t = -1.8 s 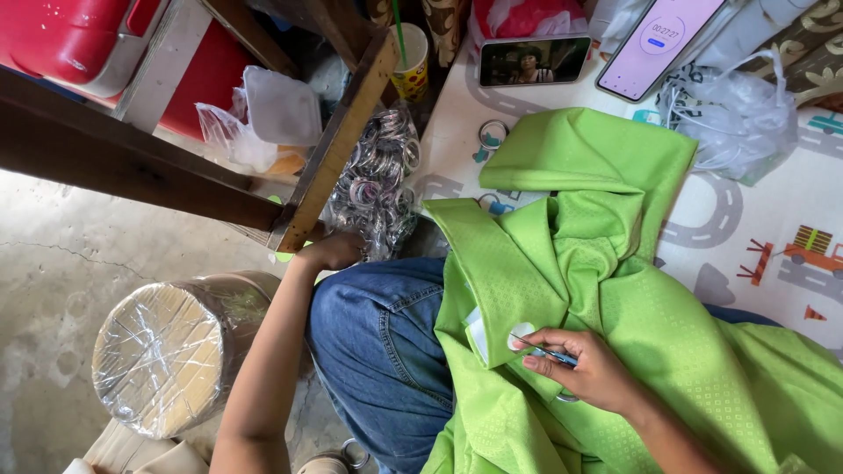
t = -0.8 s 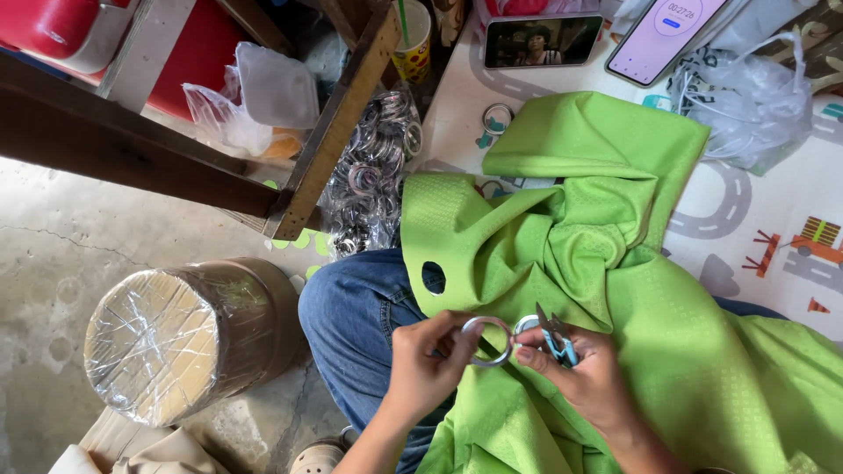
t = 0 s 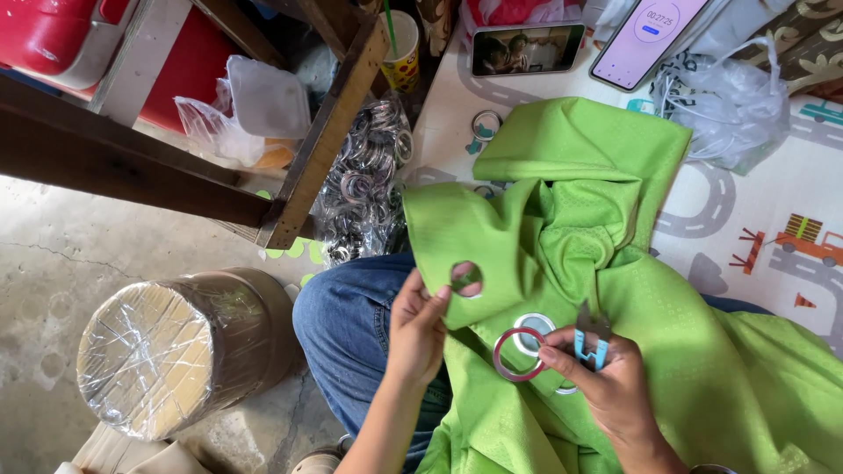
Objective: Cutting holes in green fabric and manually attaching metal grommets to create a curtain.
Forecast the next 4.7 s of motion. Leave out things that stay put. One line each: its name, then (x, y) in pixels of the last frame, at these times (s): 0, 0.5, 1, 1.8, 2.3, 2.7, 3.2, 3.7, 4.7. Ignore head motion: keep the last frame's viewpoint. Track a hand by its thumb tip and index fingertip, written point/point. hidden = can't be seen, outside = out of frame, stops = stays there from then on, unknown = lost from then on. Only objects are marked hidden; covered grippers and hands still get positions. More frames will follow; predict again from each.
blue-handled thread snips: (591, 338) (619, 337) (599, 342) (595, 323) (584, 331) (588, 330) (588, 331) (587, 316) (569, 339)
metal grommet ring: (520, 354) (542, 331) (540, 334) (532, 320) (531, 313) (535, 328) (532, 338) (535, 322) (525, 316)
left hand: (445, 290)/(449, 258) (512, 322)/(527, 301) (523, 339)/(532, 316) (529, 339)/(525, 313) (534, 329)/(527, 307) (538, 341)/(531, 318) (535, 354)/(533, 330) (538, 345)/(530, 319) (527, 321)/(525, 313)
right hand: (546, 360)/(545, 347) (570, 341)/(579, 323) (557, 334)/(564, 320) (553, 331)/(565, 349) (537, 336)/(543, 322) (550, 338)/(567, 355) (550, 340)/(569, 366) (552, 322)/(558, 337) (525, 333)/(546, 327)

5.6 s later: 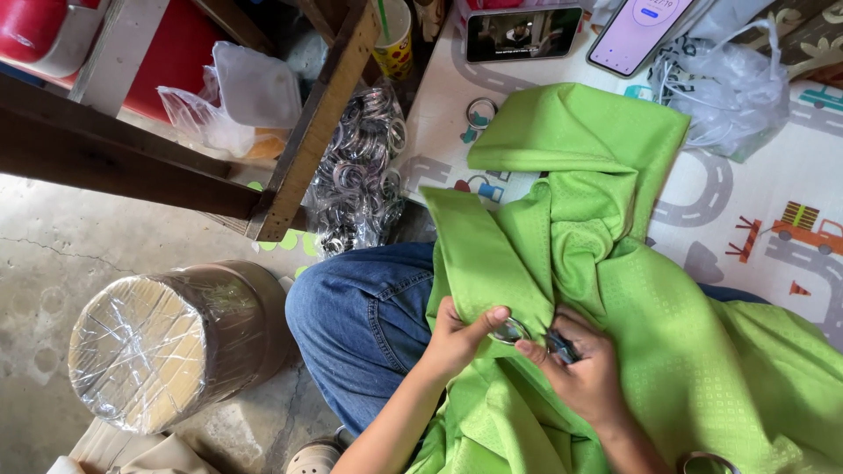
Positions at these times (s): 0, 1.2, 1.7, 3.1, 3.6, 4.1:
blue-handled thread snips: (558, 345) (578, 318) (599, 362) (555, 351) (550, 340) (546, 336)
metal grommet ring: (508, 329) (516, 316) (538, 384) (516, 344) stops
left hand: (505, 315)/(504, 318) (503, 317)/(502, 308) (432, 265)/(455, 269) (527, 321)/(524, 314) (516, 326)/(512, 324) (510, 330)/(504, 338)
right hand: (520, 344)/(532, 345) (538, 317)/(558, 342) (560, 374)/(590, 378) (569, 346)/(538, 362) (550, 349)/(538, 354) (546, 345)/(541, 364)

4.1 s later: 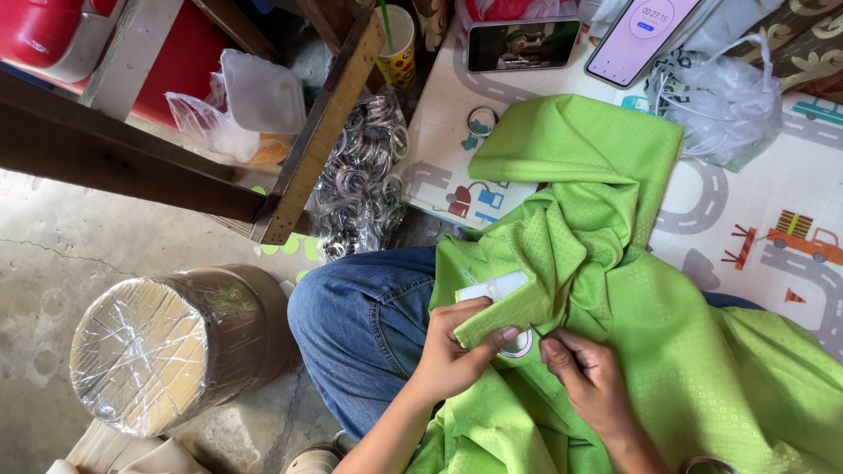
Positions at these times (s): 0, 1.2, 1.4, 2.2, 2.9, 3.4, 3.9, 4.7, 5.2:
blue-handled thread snips: (545, 338) (564, 347) (562, 348) (584, 351) (570, 352) (556, 355) (552, 354) (564, 356) (565, 360)
left hand: (511, 332)/(504, 339) (514, 321)/(500, 344) (517, 321)/(514, 325) (534, 336)/(495, 356) (535, 330)/(490, 352) (539, 348)/(511, 349) (522, 338)/(509, 343) (519, 328)/(517, 345) (518, 330)/(519, 348)
right hand: (546, 347)/(541, 366) (555, 350)/(548, 362) (549, 352)/(543, 353) (558, 357)/(570, 351) (564, 354)/(595, 335) (559, 351)/(590, 354) (553, 353)/(586, 355) (555, 359)/(579, 349) (554, 365)/(576, 351)

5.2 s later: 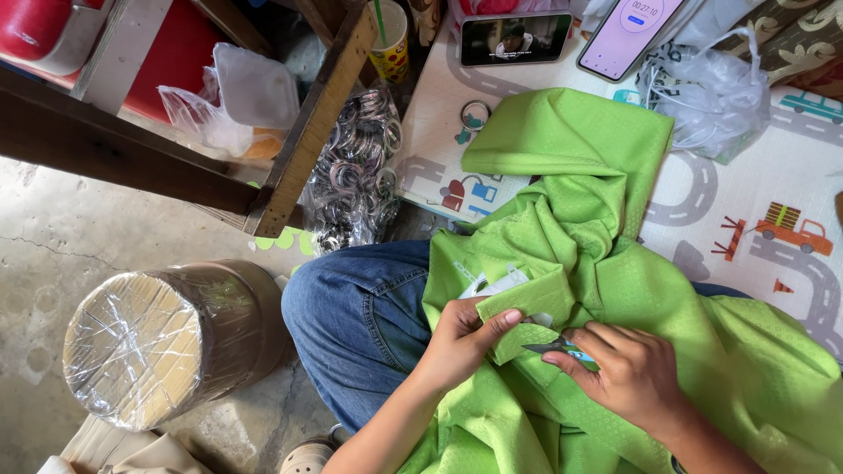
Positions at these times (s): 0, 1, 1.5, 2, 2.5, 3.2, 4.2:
blue-handled thread snips: (561, 346) (565, 340) (565, 338) (571, 347) (579, 338) (582, 335) (567, 322)
left hand: (515, 317)/(516, 335) (507, 311)/(512, 323) (485, 313)/(492, 310) (514, 338)/(520, 309) (528, 337)/(529, 305) (542, 335)/(536, 304) (474, 282)/(538, 301)
right hand: (550, 352)/(572, 338) (554, 342)/(569, 333) (558, 345)/(579, 331) (563, 352)/(592, 337) (576, 342)/(601, 332) (579, 336)/(597, 334) (543, 329)/(550, 306)

